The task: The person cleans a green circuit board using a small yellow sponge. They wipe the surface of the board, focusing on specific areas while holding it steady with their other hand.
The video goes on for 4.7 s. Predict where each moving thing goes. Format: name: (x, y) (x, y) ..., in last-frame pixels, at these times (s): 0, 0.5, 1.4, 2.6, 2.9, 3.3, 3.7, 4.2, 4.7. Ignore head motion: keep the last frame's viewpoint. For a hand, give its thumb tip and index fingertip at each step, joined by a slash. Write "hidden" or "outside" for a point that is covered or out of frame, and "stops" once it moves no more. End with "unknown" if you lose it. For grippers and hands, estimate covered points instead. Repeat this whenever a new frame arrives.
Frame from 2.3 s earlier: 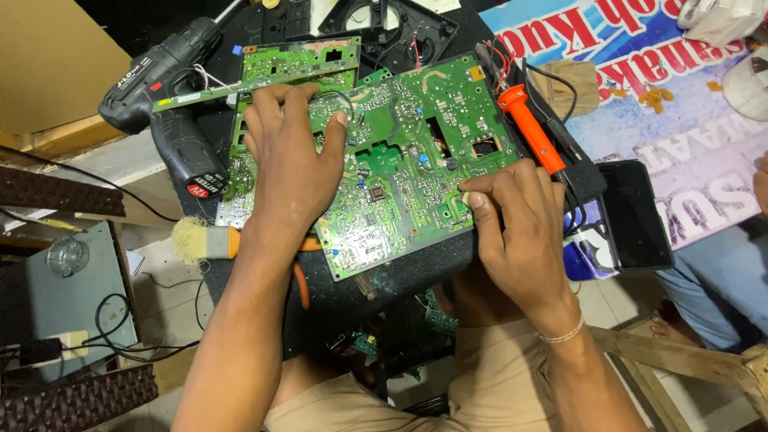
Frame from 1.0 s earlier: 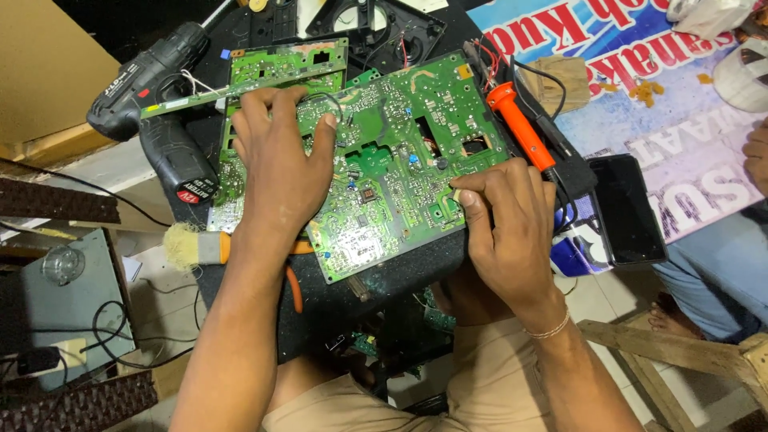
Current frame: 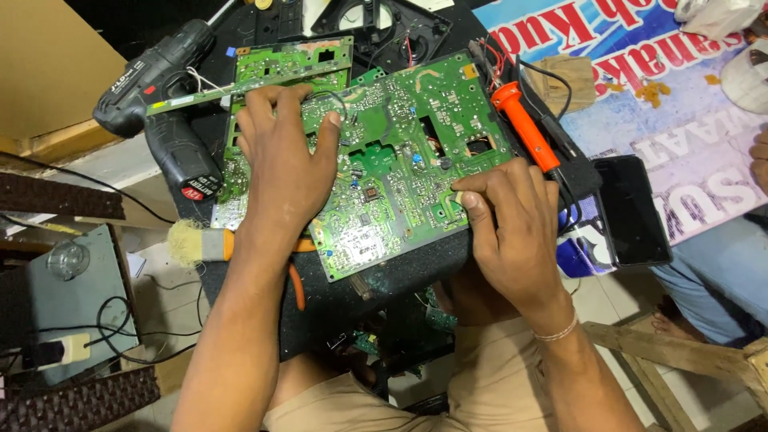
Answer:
right hand: (468, 191)/(458, 192) (472, 188)/(459, 189) (471, 191)/(458, 191) (469, 190)/(456, 189) (475, 188)/(460, 185) (485, 189)/(472, 187) (474, 192)/(466, 185) stops

